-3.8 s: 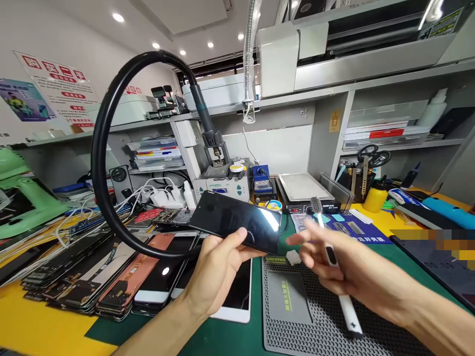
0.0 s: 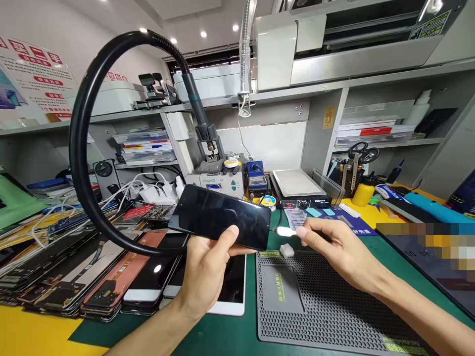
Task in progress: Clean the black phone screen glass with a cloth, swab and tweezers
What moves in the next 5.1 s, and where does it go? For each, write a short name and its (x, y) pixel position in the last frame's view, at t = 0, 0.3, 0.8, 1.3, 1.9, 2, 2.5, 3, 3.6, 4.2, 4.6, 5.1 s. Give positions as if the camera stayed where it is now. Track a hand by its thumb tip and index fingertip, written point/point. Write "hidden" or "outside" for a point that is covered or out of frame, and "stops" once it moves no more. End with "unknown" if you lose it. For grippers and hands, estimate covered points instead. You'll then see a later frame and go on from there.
white cleaning brush: (312, 235) (304, 241) (303, 240) (304, 238) (303, 238) (298, 242) (304, 239) (307, 236) (305, 241) (312, 234) (301, 240) (305, 238)
right hand: (295, 227)/(312, 251) (290, 233)/(312, 255) (289, 231)/(306, 255) (288, 232)/(301, 255) (287, 233)/(301, 256) (284, 236)/(300, 259) (287, 233)/(300, 255) (290, 232)/(305, 255) (286, 235)/(301, 257) (295, 229)/(310, 251) (287, 234)/(302, 257) (289, 232)/(300, 255)

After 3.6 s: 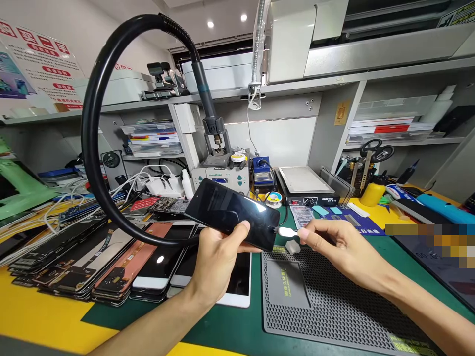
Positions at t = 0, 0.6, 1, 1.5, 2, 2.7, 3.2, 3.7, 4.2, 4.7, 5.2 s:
white cleaning brush: (313, 237) (321, 231) (309, 236) (314, 234) (321, 230) (311, 232) (315, 235) (311, 244) (302, 257) (294, 250) (300, 251)
left hand: (253, 221)/(258, 225) (256, 222)/(259, 227) (260, 223)/(265, 226) (256, 221)/(263, 229) (257, 222)/(262, 228) (256, 220)/(262, 228) (253, 217)/(255, 219) (251, 216)/(253, 214) (252, 218)/(252, 225) (251, 219)/(252, 229) (250, 219)/(252, 229)
right hand: (295, 231)/(308, 254) (304, 225)/(318, 248) (295, 230)/(309, 254) (297, 227)/(307, 251) (301, 224)/(312, 248) (295, 227)/(307, 250) (297, 229)/(312, 253) (294, 236)/(315, 259) (285, 246)/(305, 269) (280, 246)/(291, 265) (285, 243)/(301, 265)

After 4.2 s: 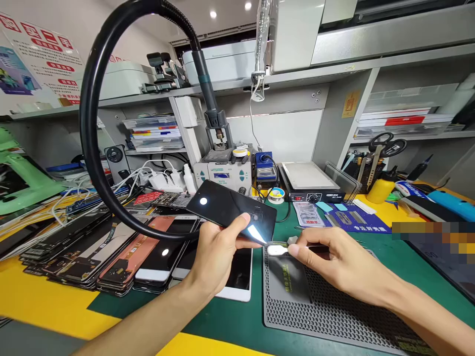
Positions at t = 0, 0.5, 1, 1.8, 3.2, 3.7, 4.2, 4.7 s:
black phone screen glass: (232, 212) (230, 212) (228, 213) (228, 213) (222, 212) (244, 222) (265, 224) (258, 272)
white cleaning brush: (304, 253) (296, 246) (302, 248) (290, 258) (302, 243) (325, 252) (354, 250) (356, 256)
left hand: (253, 214)/(253, 220) (252, 214)/(253, 224) (251, 214)/(253, 224) (250, 211)/(249, 231) (246, 211)/(250, 224) (266, 227)/(274, 221) (280, 239)/(287, 245) (263, 212)/(287, 241)
right hand: (287, 242)/(307, 266) (282, 242)/(292, 261) (287, 240)/(302, 261) (275, 251)/(295, 278) (288, 240)/(303, 262) (289, 226)/(320, 248) (317, 217)/(345, 227) (321, 236)/(346, 240)

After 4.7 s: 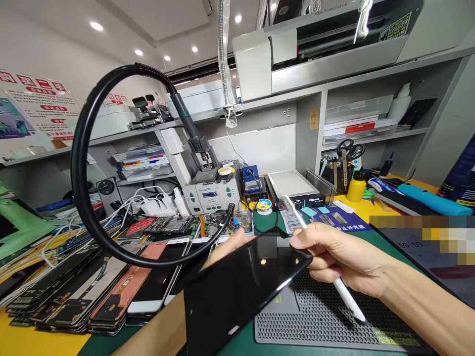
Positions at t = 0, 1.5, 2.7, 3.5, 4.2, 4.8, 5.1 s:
white cleaning brush: (323, 258) (303, 236) (298, 243) (298, 243) (303, 245) (307, 240) (301, 247)
left hand: (244, 228)/(268, 252) (250, 247)/(263, 247) (244, 245)/(253, 247) (243, 247)/(258, 250) (247, 254)/(263, 259) (244, 253)/(260, 254) (246, 255)/(262, 258)
right hand: (291, 244)/(317, 244) (282, 225)/(307, 258) (278, 231)/(307, 262) (279, 231)/(307, 264) (284, 232)/(308, 270) (287, 229)/(314, 265) (282, 235)/(305, 270)

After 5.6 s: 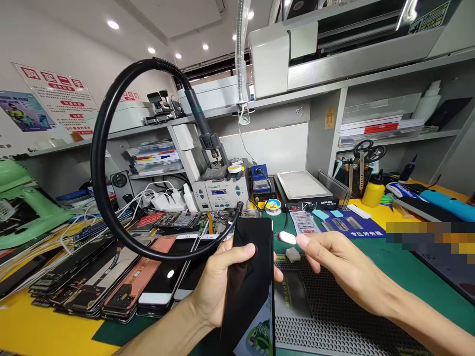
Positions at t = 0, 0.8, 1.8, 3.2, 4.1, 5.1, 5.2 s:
black phone screen glass: (249, 287) (251, 286) (247, 283) (241, 269) (243, 268) (250, 251) (250, 245)
white cleaning brush: (315, 248) (304, 269) (303, 270) (303, 274) (301, 278) (303, 269) (314, 262)
left hand: (256, 245)/(267, 251) (256, 244)/(259, 246) (252, 240)/(258, 234) (244, 234)/(246, 230) (244, 232)/(246, 227) (243, 223)/(244, 225) (249, 229)/(257, 231)
right hand: (295, 235)/(322, 270) (284, 256)/(317, 281) (283, 259)/(314, 290) (283, 268)/(318, 293) (280, 269)/(316, 293) (274, 274)/(307, 284) (277, 262)/(313, 277)

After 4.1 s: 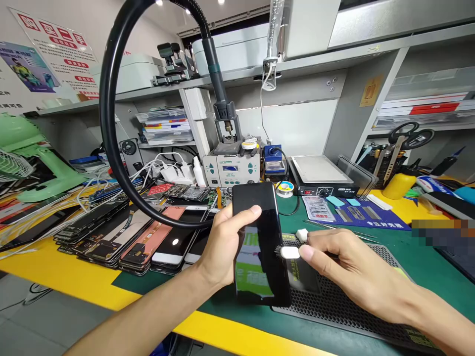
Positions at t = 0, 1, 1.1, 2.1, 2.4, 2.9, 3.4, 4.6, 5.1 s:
black phone screen glass: (259, 240) (266, 225) (268, 220) (270, 211) (268, 211) (265, 210) (259, 205) (254, 201) (256, 206)
white cleaning brush: (319, 257) (323, 248) (338, 243) (352, 222) (345, 235) (343, 232) (340, 229) (331, 226) (328, 230)
left hand: (263, 205)/(264, 202) (261, 197)/(262, 199) (269, 203)/(276, 206) (289, 224)/(300, 226) (286, 223)/(299, 225) (284, 223)/(289, 218) (277, 218)/(277, 202) (272, 213)/(271, 216) (275, 213)/(276, 218)
right hand: (297, 246)/(332, 272) (290, 250)/(326, 263) (296, 239)/(333, 257) (331, 204)/(368, 237) (324, 214)/(358, 247) (324, 214)/(358, 243) (327, 212)/(362, 245) (311, 214)/(338, 244) (309, 219)/(338, 246)

